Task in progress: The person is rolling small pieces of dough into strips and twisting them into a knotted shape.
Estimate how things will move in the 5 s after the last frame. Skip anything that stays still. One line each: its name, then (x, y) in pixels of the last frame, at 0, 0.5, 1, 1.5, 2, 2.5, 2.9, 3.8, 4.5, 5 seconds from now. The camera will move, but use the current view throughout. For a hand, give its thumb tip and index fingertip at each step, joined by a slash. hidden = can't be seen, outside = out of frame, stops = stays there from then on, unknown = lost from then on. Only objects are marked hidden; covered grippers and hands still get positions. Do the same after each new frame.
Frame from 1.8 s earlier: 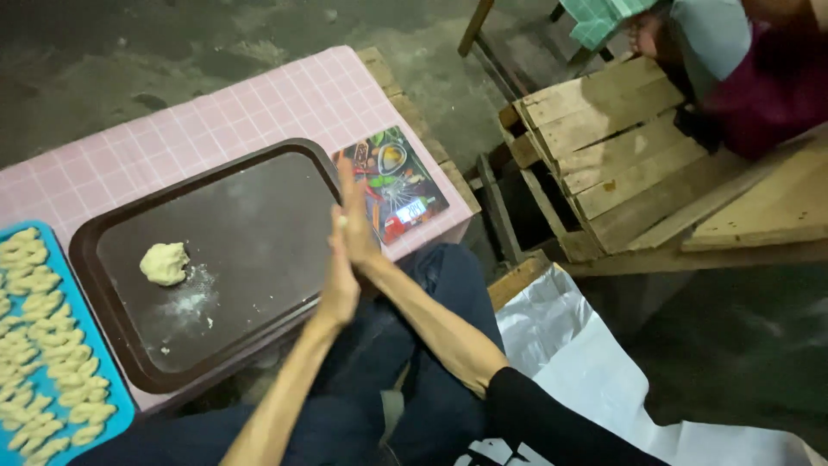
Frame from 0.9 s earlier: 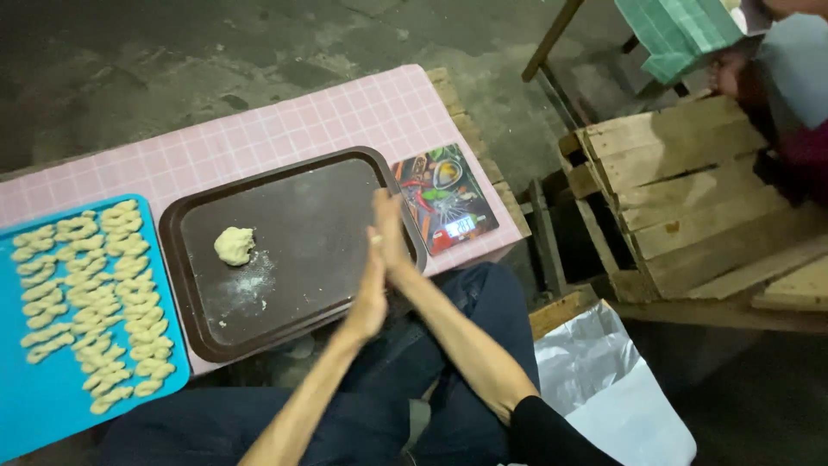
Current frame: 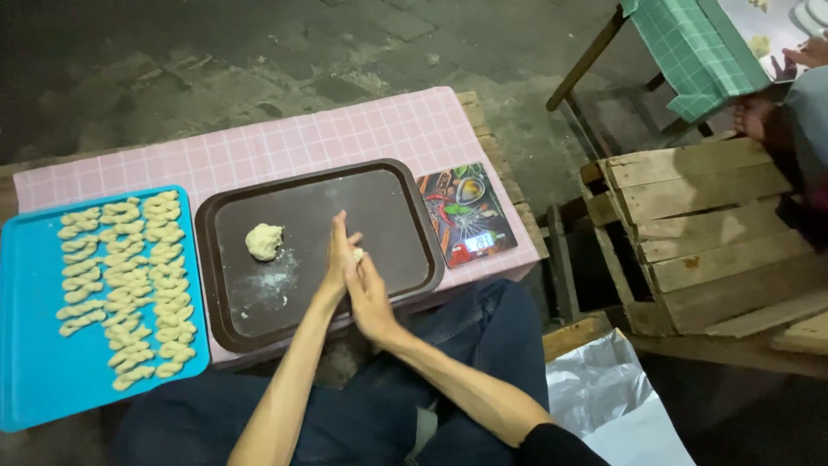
small dough strip: (357, 255) (361, 253) (359, 252) (358, 249) (365, 254) (371, 260) (359, 232) (376, 258) (373, 252) (372, 221)
left hand: (335, 219)/(345, 209) (351, 250)/(348, 259) (339, 264)/(341, 262) (320, 225)/(315, 220) (321, 232)/(318, 217) (324, 237)/(321, 222) stops
right hand: (348, 266)/(349, 248) (362, 260)/(362, 247) (374, 247)/(371, 245) (379, 244)/(376, 229) (328, 216)/(343, 184) (357, 281)/(376, 243) (337, 225)/(359, 194) (363, 284)/(381, 246) (361, 272)/(381, 237) (353, 209)/(382, 183)

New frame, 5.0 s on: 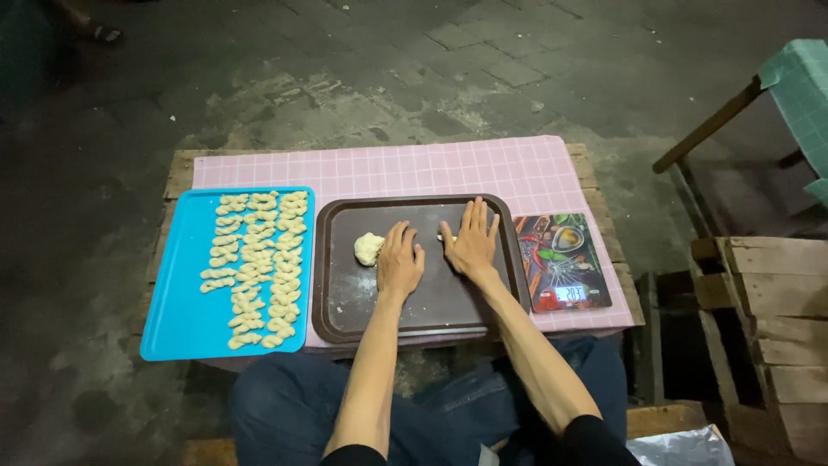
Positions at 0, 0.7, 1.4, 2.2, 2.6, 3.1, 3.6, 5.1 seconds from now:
small dough strip: (455, 238) (465, 241) (465, 239) (458, 234) (455, 266) (458, 238) (463, 216) (453, 236)
left hand: (416, 246)/(415, 232) (417, 246)/(414, 233) (419, 244)/(414, 231) (414, 243)/(410, 230) (416, 237)/(412, 222) (415, 234)/(411, 218) (415, 226)/(411, 209) (412, 248)/(408, 234)
right hand: (443, 224)/(471, 206) (443, 230)/(470, 211) (441, 229)/(469, 207) (433, 229)/(461, 205) (430, 291)/(454, 262) (431, 250)/(465, 221) (441, 208)/(473, 186) (440, 225)/(470, 207)

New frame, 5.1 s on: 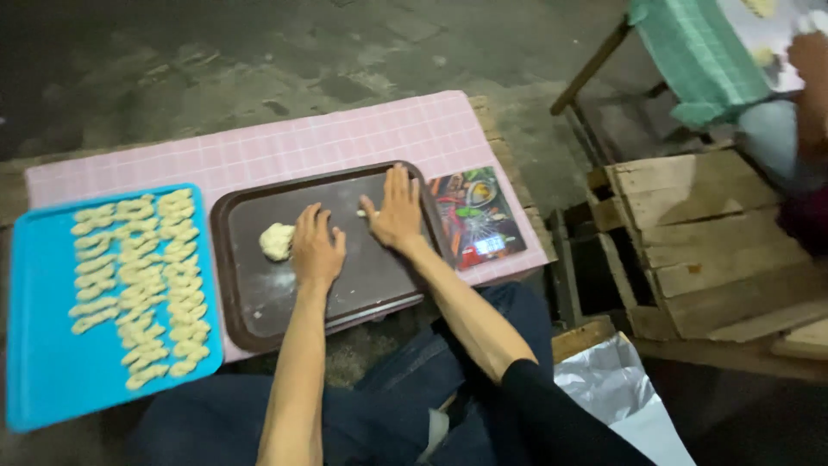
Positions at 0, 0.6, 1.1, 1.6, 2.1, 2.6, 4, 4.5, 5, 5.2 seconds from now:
small dough strip: (376, 212) (384, 218) (383, 247) (382, 233) (381, 214) (380, 259) (402, 254) (386, 255) (372, 256) (366, 256)
left hand: (334, 233)/(327, 219) (334, 229)/(329, 215) (335, 228)/(329, 213) (332, 227)/(326, 212) (332, 227)/(326, 212) (333, 226)/(328, 212) (397, 258)/(398, 256) (392, 262)/(384, 269) (370, 269)/(372, 251) (362, 265)/(360, 250)
right hand: (360, 204)/(389, 178) (358, 214)/(386, 189) (356, 274)/(380, 240) (353, 252)/(377, 218) (357, 212)/(382, 180) (349, 301)/(368, 260) (405, 256)/(404, 250) (216, 103)/(233, 2) (377, 249)/(368, 240) (379, 266)/(379, 254)

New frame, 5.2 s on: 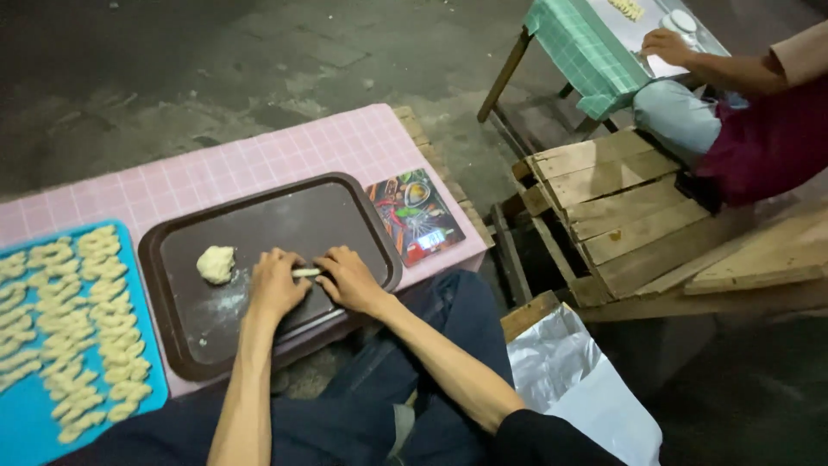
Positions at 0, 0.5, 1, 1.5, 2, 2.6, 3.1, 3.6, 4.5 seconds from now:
small dough strip: (307, 272) (328, 264) (315, 236) (324, 269) (310, 234) (317, 253) (327, 278) (320, 251) (303, 184)
left hand: (305, 282)/(300, 268) (290, 268)/(283, 265) (260, 257)/(262, 249) (260, 256)/(262, 251) (260, 253)/(253, 243) (265, 254)/(261, 243) (265, 253)/(262, 243) (265, 254)/(262, 244) (274, 258)/(264, 248)
right hand: (320, 278)/(318, 267) (350, 260)/(343, 247) (280, 239)/(295, 205) (305, 316)/(318, 270) (271, 243)/(287, 203) (281, 269)/(296, 230) (303, 311)/(299, 277) (331, 290)/(310, 269) (351, 160)/(358, 162)

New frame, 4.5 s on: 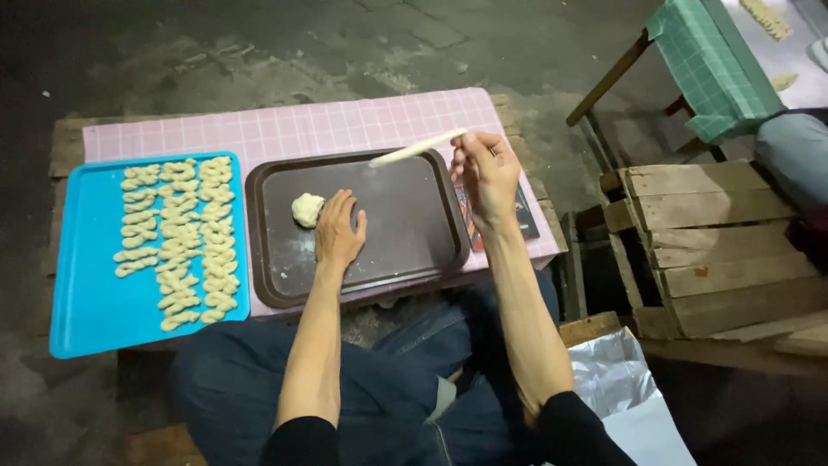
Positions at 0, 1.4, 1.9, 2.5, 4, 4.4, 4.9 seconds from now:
small dough strip: (418, 148) (398, 228) (384, 230) (390, 218) (412, 232) (434, 218) (410, 232)
left hand: (360, 214)/(352, 203) (395, 233)/(390, 243) (367, 224)/(359, 218) (362, 233)/(360, 229) (392, 214)/(385, 220) (405, 226)/(427, 247) (388, 210)/(400, 209)
right hand: (469, 135)/(475, 138) (412, 227)/(404, 220) (422, 231)/(419, 227) (413, 221)/(413, 217) (438, 200)/(418, 197) (456, 193)/(443, 183) (440, 200)/(423, 192)

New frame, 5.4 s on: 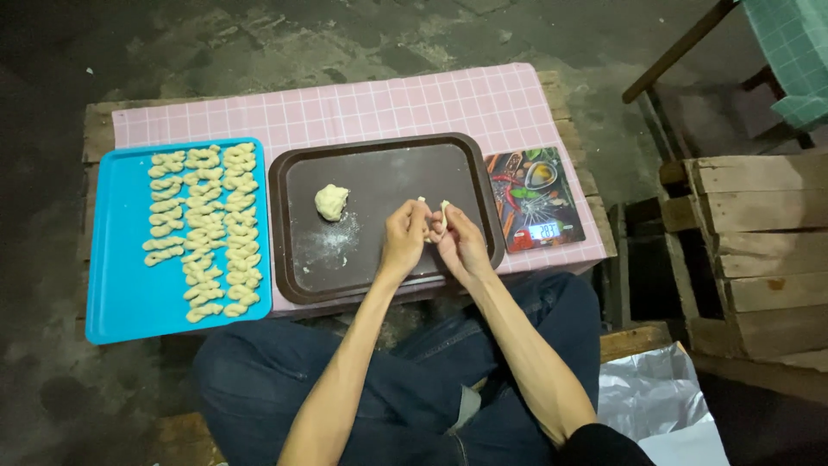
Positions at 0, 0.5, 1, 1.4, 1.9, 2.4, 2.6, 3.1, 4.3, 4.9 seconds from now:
small dough strip: (436, 228) (435, 228) (431, 230) (430, 228) (431, 222) (431, 219) (425, 212) (427, 213) (433, 208) (426, 209)
left hand: (423, 204)/(433, 219) (433, 218)/(440, 222) (426, 222)/(427, 207) (433, 229)/(437, 216) (435, 224)/(433, 216) (423, 222)/(422, 219) (420, 213)/(417, 205) (423, 222)/(423, 216) (420, 223)/(424, 208) (414, 210)/(411, 203)
right hand: (451, 206)/(444, 207) (438, 214)/(431, 214) (439, 213)/(426, 211) (438, 215)/(429, 209) (436, 214)/(430, 208) (446, 205)/(439, 203) (444, 206)/(440, 200) (447, 206)/(444, 203) (453, 203)/(452, 198) (445, 207)/(444, 203)

